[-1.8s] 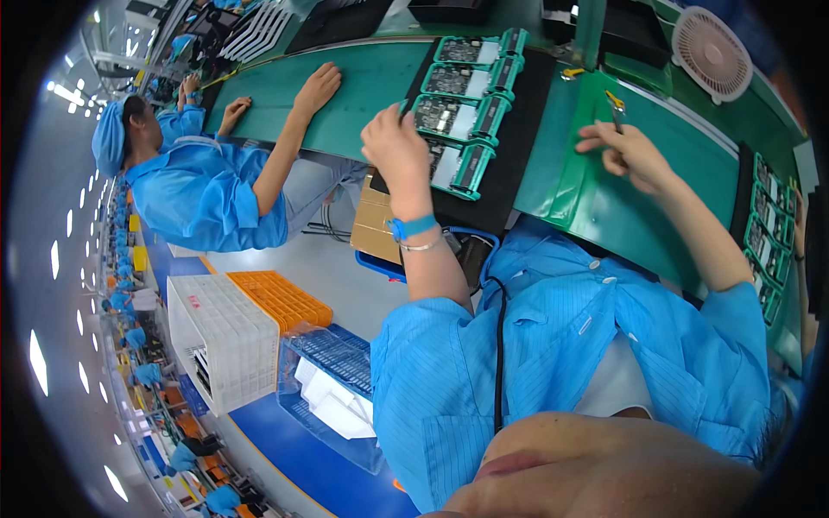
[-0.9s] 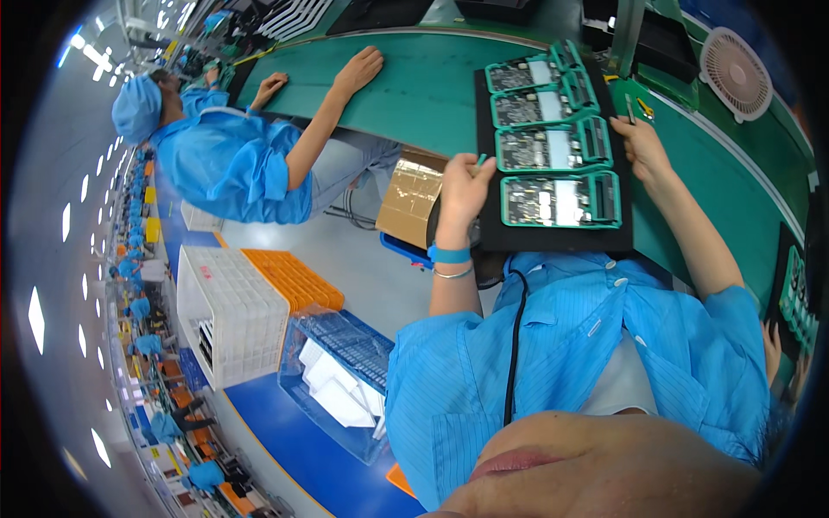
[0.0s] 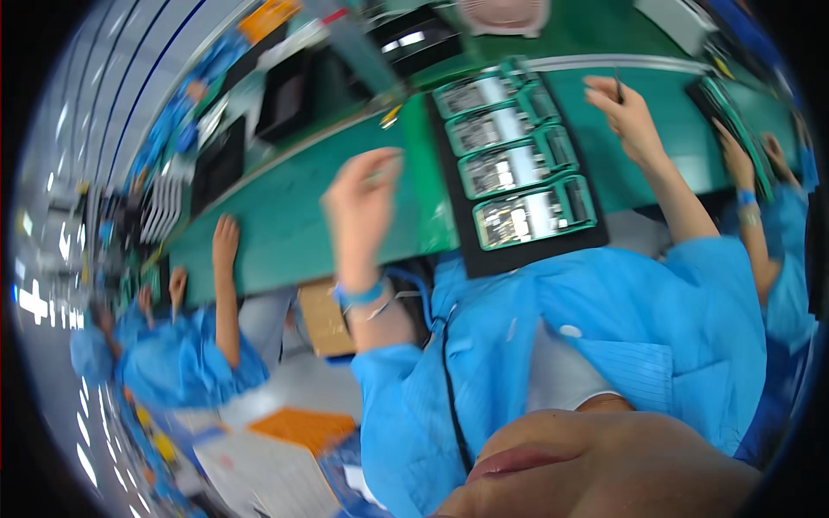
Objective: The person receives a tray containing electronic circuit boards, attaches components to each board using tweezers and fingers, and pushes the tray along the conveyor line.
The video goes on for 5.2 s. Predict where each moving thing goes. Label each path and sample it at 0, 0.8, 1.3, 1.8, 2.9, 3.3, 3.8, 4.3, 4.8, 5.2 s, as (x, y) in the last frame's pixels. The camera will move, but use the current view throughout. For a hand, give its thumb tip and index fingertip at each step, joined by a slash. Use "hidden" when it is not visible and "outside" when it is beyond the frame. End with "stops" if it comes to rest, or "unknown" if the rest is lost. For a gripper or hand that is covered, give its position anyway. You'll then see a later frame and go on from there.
black tweezers: (619, 89) hidden hidden hidden (586, 48) (549, 65) (483, 73) (460, 88) stops
small green plastic pick: (377, 176) hidden hidden hidden hidden hidden (441, 91) hidden hidden hidden
left hand: (391, 169)/(386, 156) (305, 264)/(311, 218) (224, 203)/(224, 195) (220, 209)/(220, 205) (206, 140)/(202, 136) (244, 257)/(215, 234) (432, 99)/(434, 91) (440, 104)/(443, 98) stops
right hand: (594, 94)/(588, 84) (625, 157)/(634, 134) (618, 133)/(624, 116) (620, 103)/(623, 88) (552, 64)/(542, 61) (532, 69)/(536, 75) (492, 75)/(500, 70) (473, 86)/(479, 79) (474, 93)/(478, 84) (474, 94)/(477, 84)

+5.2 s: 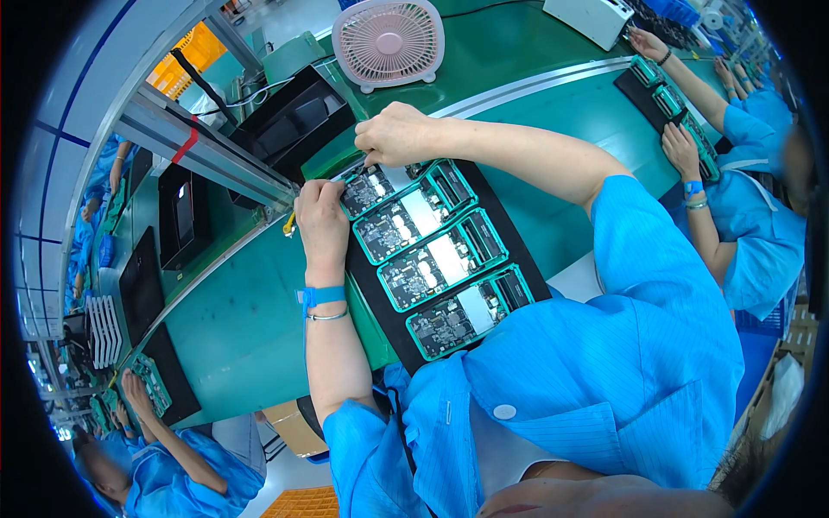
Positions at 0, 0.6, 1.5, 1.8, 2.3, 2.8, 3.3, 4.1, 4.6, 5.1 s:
black tweezers: (359, 168) (358, 168) (376, 206) (377, 206) (376, 209) (376, 209) (378, 210) (404, 251) stops
left hand: (337, 189)/(341, 184) (337, 189)/(340, 184) (354, 227)/(358, 222) (356, 230)/(362, 224) (355, 230)/(361, 225) (357, 230)/(363, 224) (357, 231)/(363, 226) (378, 277)/(388, 267) stops
right hand: (372, 165)/(374, 151) (372, 165)/(373, 151) (393, 197)/(395, 180) (393, 199)/(394, 184) (394, 201)/(394, 186) (394, 202)/(392, 186) (395, 204)/(393, 189) (420, 245)/(427, 227) (420, 248)/(422, 230) (418, 246)/(419, 231)

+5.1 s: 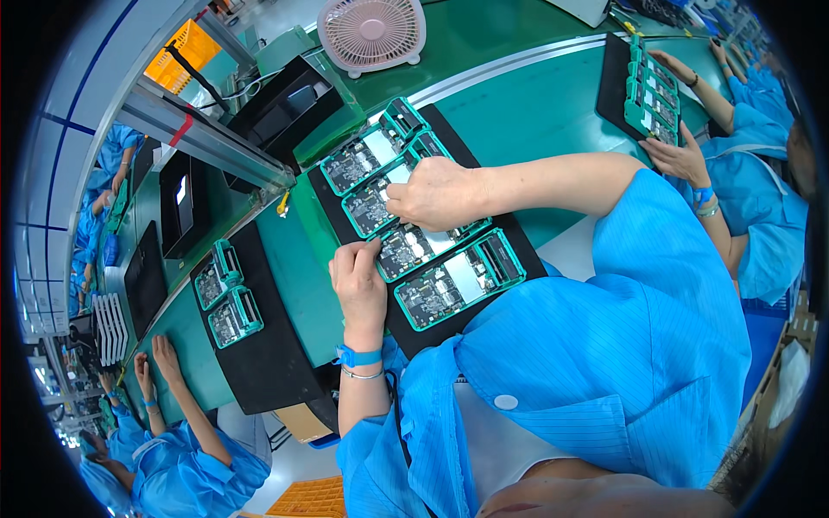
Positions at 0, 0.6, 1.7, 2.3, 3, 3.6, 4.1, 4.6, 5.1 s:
black tray with four circuit boards: (422, 233) (422, 233) (422, 233) (422, 233) (422, 233) (422, 233) (534, 163) (638, 78) (638, 78)
black tweezers: (390, 227) (389, 226) (420, 271) (419, 274) (420, 273) (483, 140) (594, 90) (797, 173) (706, 152)
small green plastic pick: (370, 240) (372, 239) (410, 282) (411, 283) (411, 283) (359, 287) (452, 213) (509, 171) (236, 397)
left hand: (369, 258)/(378, 243) (367, 254)/(380, 245) (395, 302)/(404, 287) (396, 304)/(405, 288) (397, 301)/(407, 287) (359, 289)/(349, 267) (463, 226)/(454, 195) (505, 185)/(499, 159) (241, 381)/(236, 372)
right hand: (406, 219)/(406, 203) (408, 221)/(405, 205) (439, 266)/(449, 250) (445, 262)/(447, 254) (439, 264)/(446, 254) (477, 163)/(479, 149) (577, 89)/(566, 96) (753, 325)/(676, 421) outside

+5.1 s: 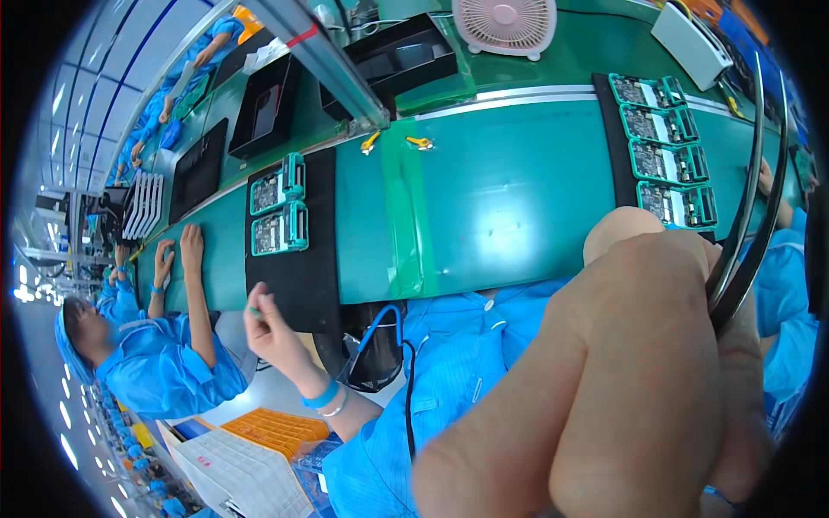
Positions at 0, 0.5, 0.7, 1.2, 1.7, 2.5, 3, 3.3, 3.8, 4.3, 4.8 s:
black tray with two circuit boards: (293, 240) (299, 249) (315, 248) (378, 254) (505, 205) stops
black tweezers: (754, 207) (347, 199) (359, 188) (423, 166) (566, 156) (541, 115) (498, 114) (470, 135) stops
small green plastic pick: (255, 313) (254, 308) (274, 321) (334, 363) (437, 282) (448, 137) hidden hidden hidden hidden hidden
left hand: (266, 300)/(264, 289) (255, 304)/(248, 305) (277, 311)/(270, 310) (356, 343)/(336, 326) (446, 281)/(432, 263) (440, 142)/(444, 135) (442, 146)/(444, 140) (440, 151)/(444, 146) stops
right hand: outside (315, 203)/(318, 243) (348, 197)/(354, 212) (405, 193)/(419, 186) (561, 167)/(569, 163) (534, 118)/(536, 110) (510, 115)/(514, 111) (483, 133)/(491, 124) (481, 142)/(486, 128) stops

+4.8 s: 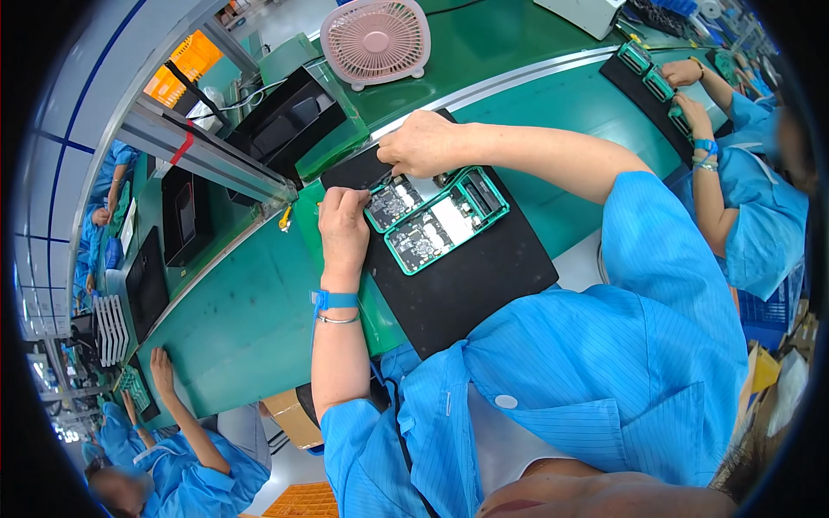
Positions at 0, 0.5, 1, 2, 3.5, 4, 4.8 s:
black tray with two circuit boards: (442, 238) (442, 238) (442, 238) (442, 238) (442, 238) (442, 238) (547, 156)
black tweezers: (383, 179) (383, 179) (384, 180) (407, 217) (410, 218) (408, 221) hidden
left hand: (360, 200)/(362, 195) (360, 199)/(362, 194) (361, 200)/(365, 197) (387, 234)/(388, 229) (386, 242)/(394, 234) (385, 244)/(394, 239) (486, 208)/(482, 158)
right hand: (399, 175)/(399, 160) (396, 174)/(398, 160) (395, 173)/(400, 158) (424, 211)/(428, 200) (431, 212)/(430, 198) (430, 212)/(427, 199) (566, 112)/(575, 114)

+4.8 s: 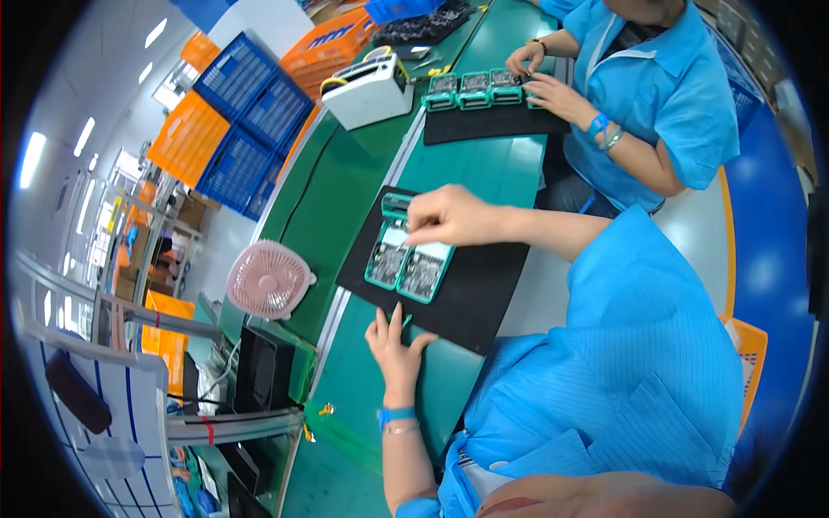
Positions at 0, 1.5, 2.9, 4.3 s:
black tray with two circuit boards: (434, 269) (404, 245) stops
small green plastic pick: (405, 321) (391, 331) (402, 313) (401, 320)
left hand: (432, 332)/(399, 304) (391, 330)/(389, 322) (397, 321)/(396, 315) (400, 331)/(395, 321)
right hand: (406, 244)/(417, 234) (295, 154)/(294, 169) (331, 509)/outside (445, 489)/(457, 500)

